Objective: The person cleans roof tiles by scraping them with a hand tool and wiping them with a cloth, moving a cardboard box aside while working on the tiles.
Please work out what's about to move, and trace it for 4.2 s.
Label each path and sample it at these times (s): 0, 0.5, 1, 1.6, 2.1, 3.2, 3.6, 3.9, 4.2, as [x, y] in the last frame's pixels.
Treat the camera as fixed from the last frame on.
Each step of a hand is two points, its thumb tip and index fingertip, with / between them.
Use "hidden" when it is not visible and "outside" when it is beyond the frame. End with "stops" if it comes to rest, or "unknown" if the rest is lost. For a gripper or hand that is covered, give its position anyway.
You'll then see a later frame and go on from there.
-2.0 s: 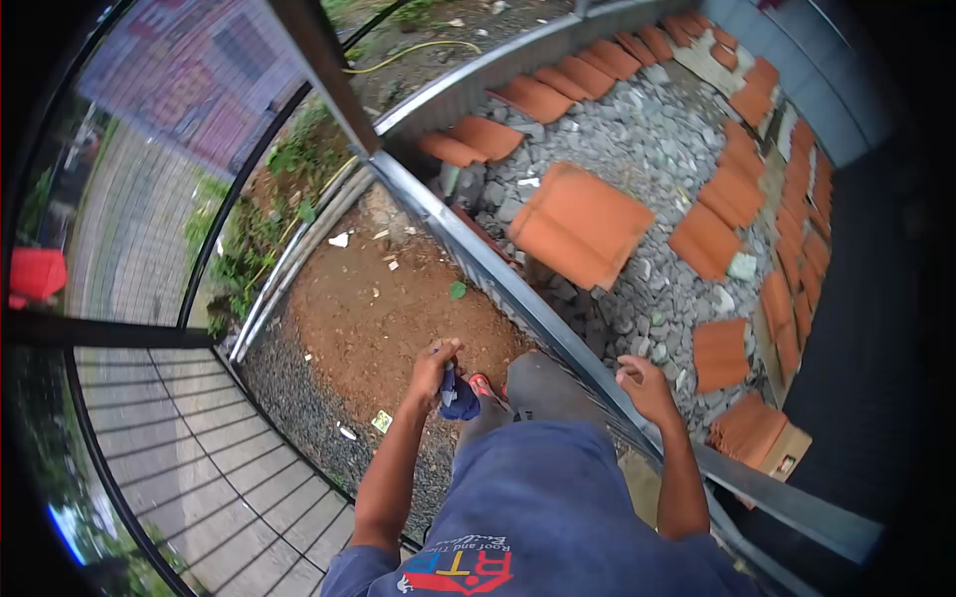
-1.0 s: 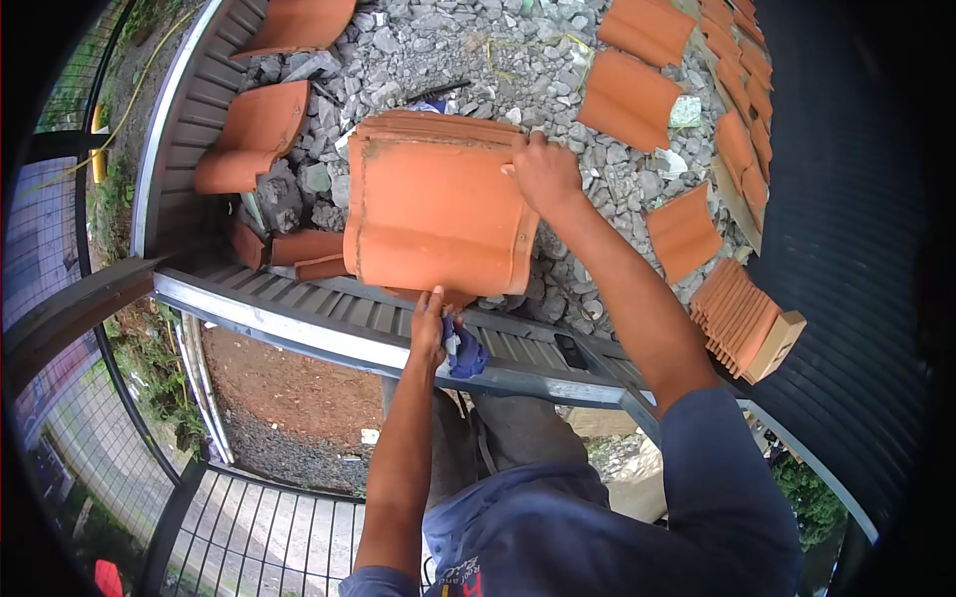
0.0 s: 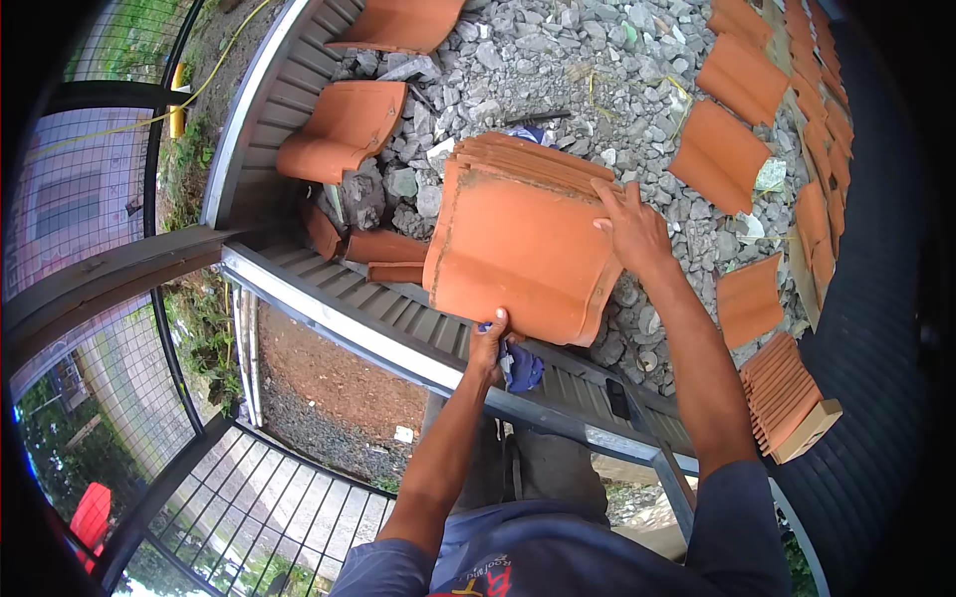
orange clay roof tile: [523, 254] [492, 334] [486, 335] [458, 281] [410, 248] [422, 301] [412, 337] [421, 349] [438, 359]
blue and white cloth: [520, 366] [380, 373] [396, 323] [405, 310] [382, 316] [369, 340] [373, 349] stops
black-handled scraping tool: [538, 116] [538, 116] [538, 116] [538, 116] [528, 125] [475, 254] [469, 262] [421, 239] [430, 233]
left hand: [500, 308]/[498, 310] [427, 347]/[408, 317] [439, 304]/[415, 287] [434, 300]/[399, 278] [435, 300]/[397, 283] [438, 303]/[402, 274] [436, 305]/[396, 282] [442, 310]/[403, 288] [448, 310]/[404, 288]
right hand: [600, 222]/[605, 188] [585, 379]/[592, 378] [534, 401]/[545, 406] [561, 136]/[556, 126] [540, 123]/[530, 118] [479, 266]/[481, 239] [471, 265]/[458, 245] [434, 251]/[420, 230] [447, 251]/[438, 224]

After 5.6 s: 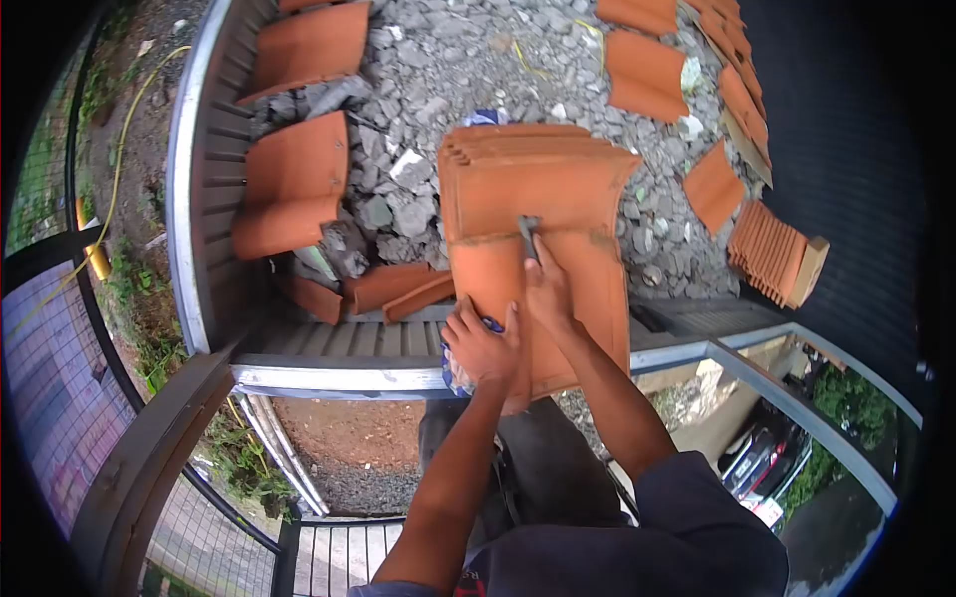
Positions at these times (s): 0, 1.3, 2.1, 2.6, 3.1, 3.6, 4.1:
blue and white cloth: [463, 358] [468, 348] [477, 342] [476, 344] [467, 359] stops
black-handled scraping tool: [530, 242] [635, 330] [642, 337] [657, 325] [604, 253] [571, 244] [587, 241]
right hand: [534, 257]/[542, 234] [639, 351]/[644, 325] [643, 342]/[645, 323] [652, 337]/[652, 319] [620, 251]/[616, 239] [598, 239]/[591, 228] [599, 247]/[597, 233]

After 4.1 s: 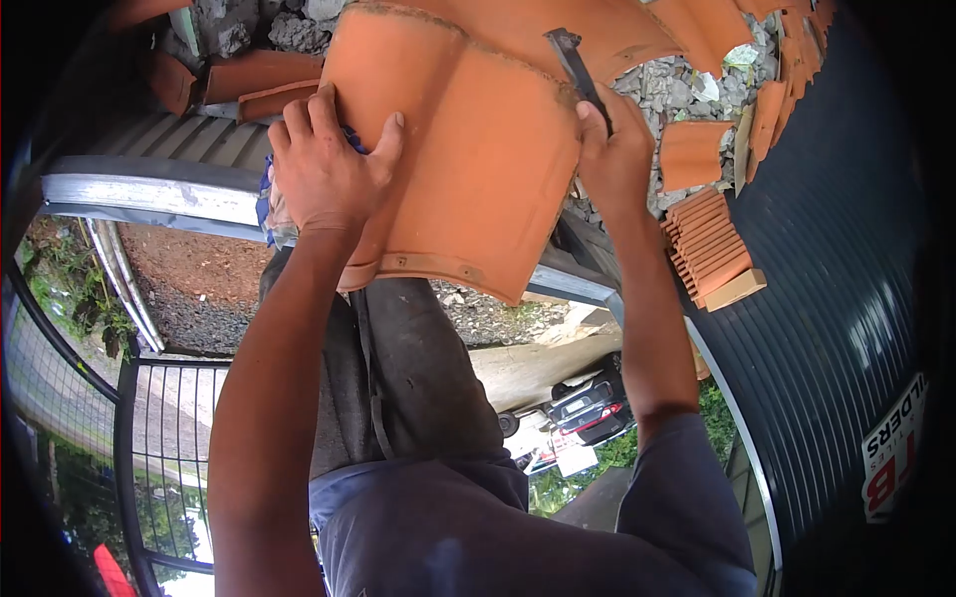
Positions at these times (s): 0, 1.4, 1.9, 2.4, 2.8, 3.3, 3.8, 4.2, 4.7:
orange clay roof tile: [451, 157] [414, 136] [370, 139] [376, 134] [363, 135] [359, 142] [371, 142] [371, 133] [359, 147]
blue and white cloth: [284, 194] [275, 205] [286, 207] [289, 207] [319, 181] stops
black-handled scraping tool: [578, 78] [358, 2] outside outside [380, 11] [325, 11] [343, 12] [334, 10] [304, 16]
left hand: [393, 120]/[327, 88] [388, 123]/[326, 91] [386, 129]/[320, 88] [391, 134]/[322, 87] [360, 197]/[296, 138] [355, 193]/[307, 145] stops
right hand: [580, 104]/[587, 85] [404, 3]/outside outside outside [428, 24]/[397, 1] [367, 16]/[340, 8] [398, 28]/[359, 10] [388, 22]/[356, 4] [338, 26]/[316, 24]

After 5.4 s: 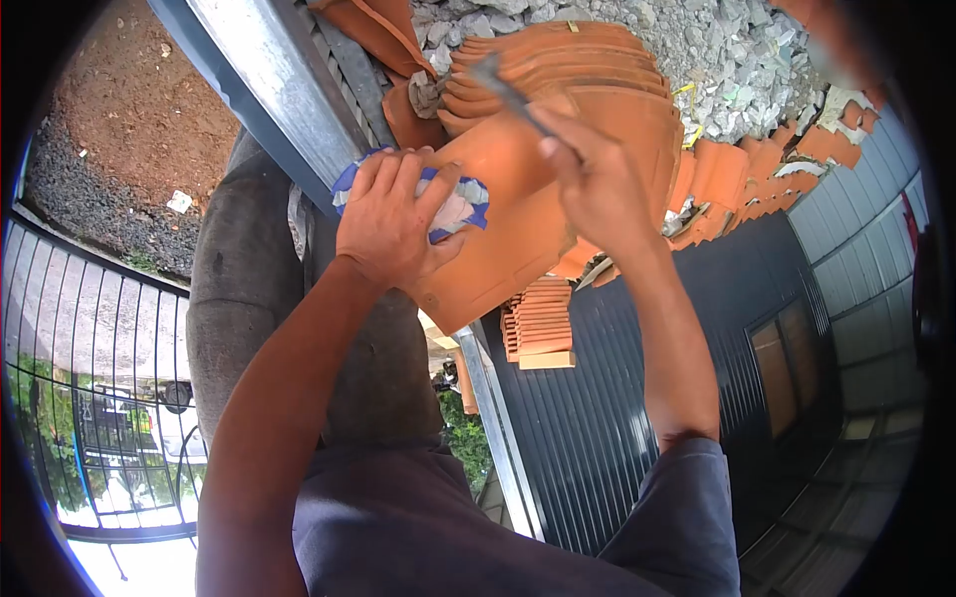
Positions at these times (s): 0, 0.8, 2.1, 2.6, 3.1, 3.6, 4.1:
orange clay roof tile: [490, 212] [505, 205] [491, 236] [512, 206] [533, 234] [534, 240] [527, 239]
blue and white cloth: [436, 199] [441, 203] [439, 200] [463, 197] [605, 118] [590, 139] [608, 154]
black-handled scraping tool: [512, 100] [601, 88] [586, 160] [582, 188] [579, 212] [587, 202] [584, 209]
left hand: [456, 228]/[457, 167] [456, 234]/[460, 165] [465, 234]/[465, 171] [467, 217]/[461, 166] [588, 142]/[629, 145] [585, 143]/[601, 130] [603, 158]/[601, 148]
right hand: [560, 134]/[550, 101] [615, 116]/[609, 91] [584, 179]/[587, 154] [580, 218]/[599, 214] [551, 222]/[563, 217] stops

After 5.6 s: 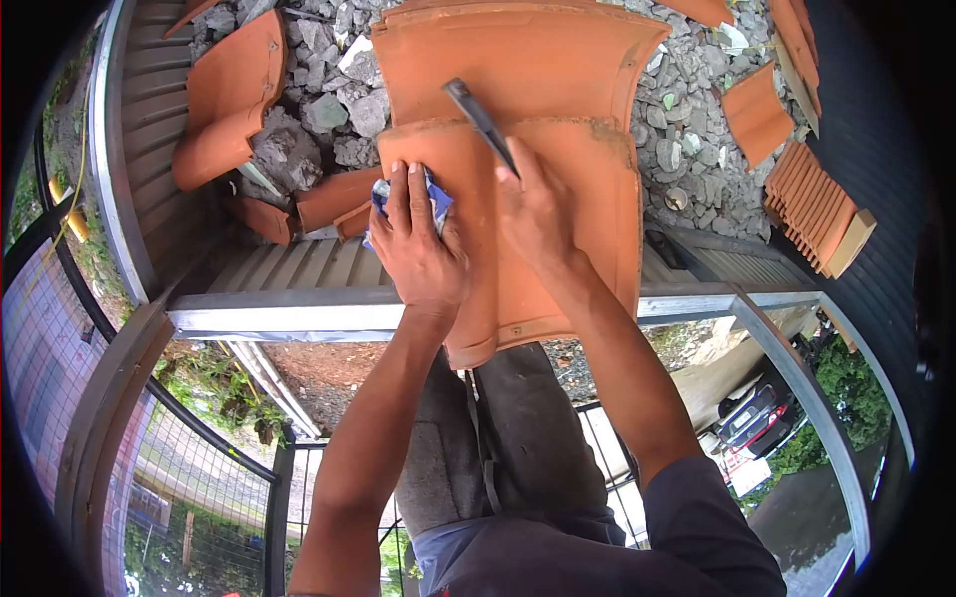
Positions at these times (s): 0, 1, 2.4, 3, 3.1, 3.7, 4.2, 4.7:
blue and white cloth: [409, 201] [396, 127] [529, 338] [612, 396] [599, 415] [582, 119] [511, 109] [485, 116]
black-handled scraping tool: [482, 125] [530, 208] [690, 333] [671, 243] [670, 242] [666, 239] [663, 239] [658, 235]
left hand: [446, 210]/[413, 163] [469, 124]/[476, 99] [519, 297]/[524, 302] [609, 386]/[604, 367] [605, 392]/[590, 368] [571, 135]/[584, 97] [538, 142]/[552, 117] [543, 159]/[550, 130]
right hand: [510, 166]/[515, 137] [527, 254]/[536, 231] [667, 351]/[677, 341] [660, 264]/[671, 261] [661, 264]/[672, 261] [659, 261]/[669, 257] stops

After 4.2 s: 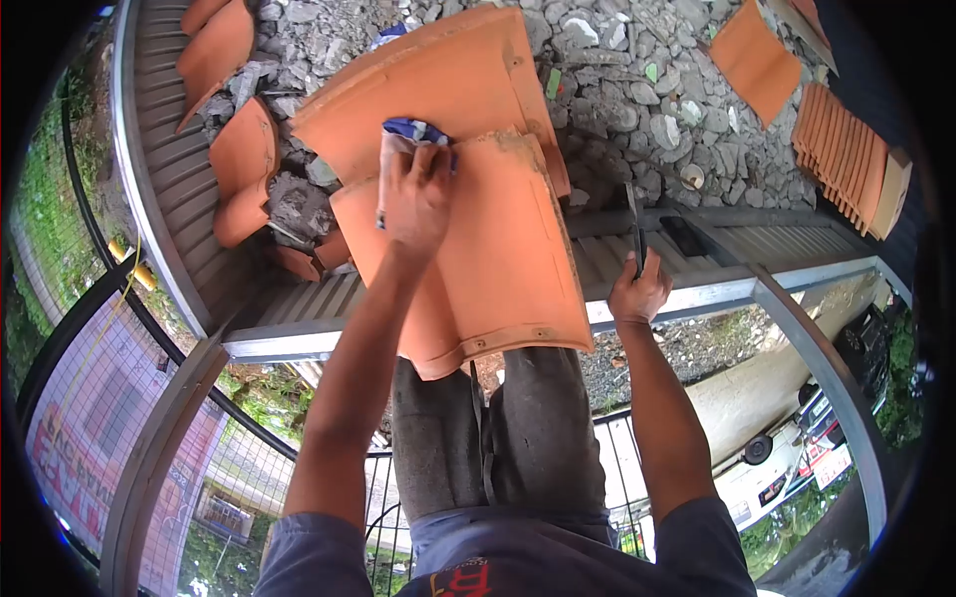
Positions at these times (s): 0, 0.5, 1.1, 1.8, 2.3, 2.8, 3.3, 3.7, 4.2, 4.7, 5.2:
blue and white cloth: [409, 154] [397, 163] [400, 189] [437, 179] [440, 175] [414, 198] [412, 204] [409, 206] [408, 231] [405, 229] [403, 221]
black-handled scraping tool: [636, 230] [635, 226] [635, 223] [634, 226] [636, 226] [619, 227] [521, 157] [544, 167] [577, 204] [574, 273] [577, 291]
left hand: [445, 173]/[450, 146] [458, 186]/[457, 157] [452, 166]/[447, 153] [487, 153]/[479, 144] [483, 144]/[477, 139] [483, 182]/[465, 156] [479, 184]/[458, 157] stops
right hand: [632, 255]/[644, 247] [634, 254]/[651, 244] [629, 255]/[643, 247] [628, 256]/[640, 249] [629, 256]/[641, 248] [627, 253]/[638, 244] [566, 185]/[543, 158] [592, 212]/[563, 183] [596, 241]/[583, 200] [615, 286]/[590, 257] [616, 303]/[591, 277]

